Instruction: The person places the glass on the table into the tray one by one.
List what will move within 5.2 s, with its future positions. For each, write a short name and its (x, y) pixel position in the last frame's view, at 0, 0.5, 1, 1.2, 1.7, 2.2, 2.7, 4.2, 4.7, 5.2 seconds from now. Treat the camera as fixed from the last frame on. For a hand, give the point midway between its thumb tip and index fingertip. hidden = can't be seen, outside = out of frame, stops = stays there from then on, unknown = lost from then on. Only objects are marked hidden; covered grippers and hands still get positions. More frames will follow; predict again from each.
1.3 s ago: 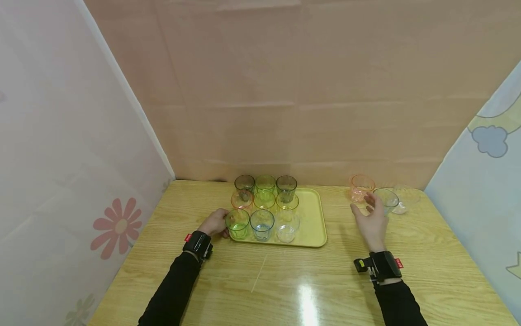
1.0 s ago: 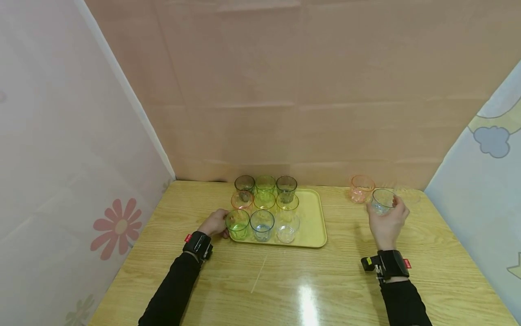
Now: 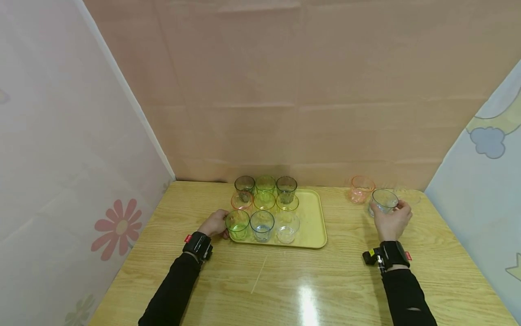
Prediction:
blue glass: (383, 204) (382, 203) (381, 204) (380, 204) (379, 203) (364, 200) (343, 195) (311, 190) stops
right hand: (393, 202) (392, 201) (391, 201) (389, 201) (387, 196) (368, 190) (345, 188) (311, 186) stops

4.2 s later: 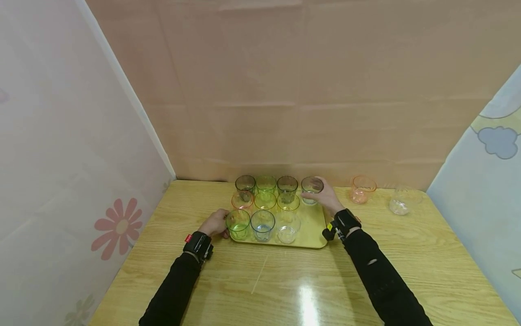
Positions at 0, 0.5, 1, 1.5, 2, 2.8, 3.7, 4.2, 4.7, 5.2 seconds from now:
clear glass: (404, 202) (404, 202) (404, 202) (404, 202) (404, 202) (404, 202) (405, 201) (405, 201) (407, 197) (380, 192)
right hand: (312, 186) (311, 186) (315, 186) (330, 185) (350, 184) (398, 186) (418, 192) (417, 195) (412, 185) (383, 184)

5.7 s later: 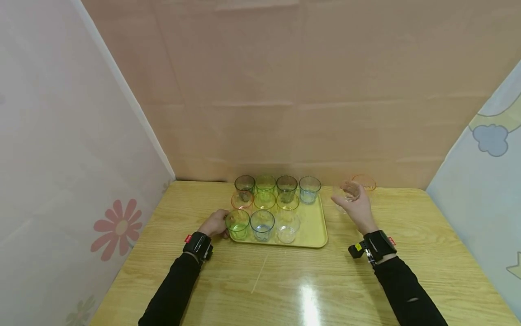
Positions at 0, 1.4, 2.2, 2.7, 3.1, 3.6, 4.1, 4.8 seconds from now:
clear glass: (346, 197) (312, 208) stops
right hand: (347, 189) (314, 206) (315, 205) (323, 200) (335, 193) (360, 187) (373, 183) (369, 187)

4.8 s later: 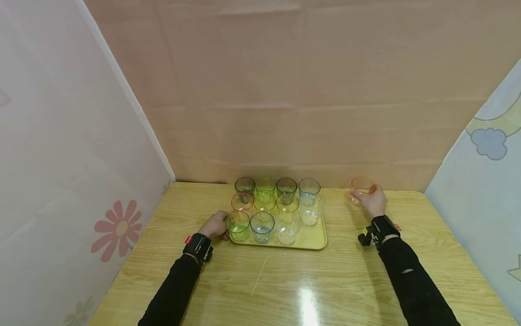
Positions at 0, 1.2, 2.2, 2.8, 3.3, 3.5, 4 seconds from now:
pink glass: (361, 191) (353, 193) (336, 209) (330, 219) (319, 225) (317, 226) (314, 229)
right hand: (368, 189) (356, 185) (339, 203) (331, 215) (319, 224) (318, 225) (315, 229)

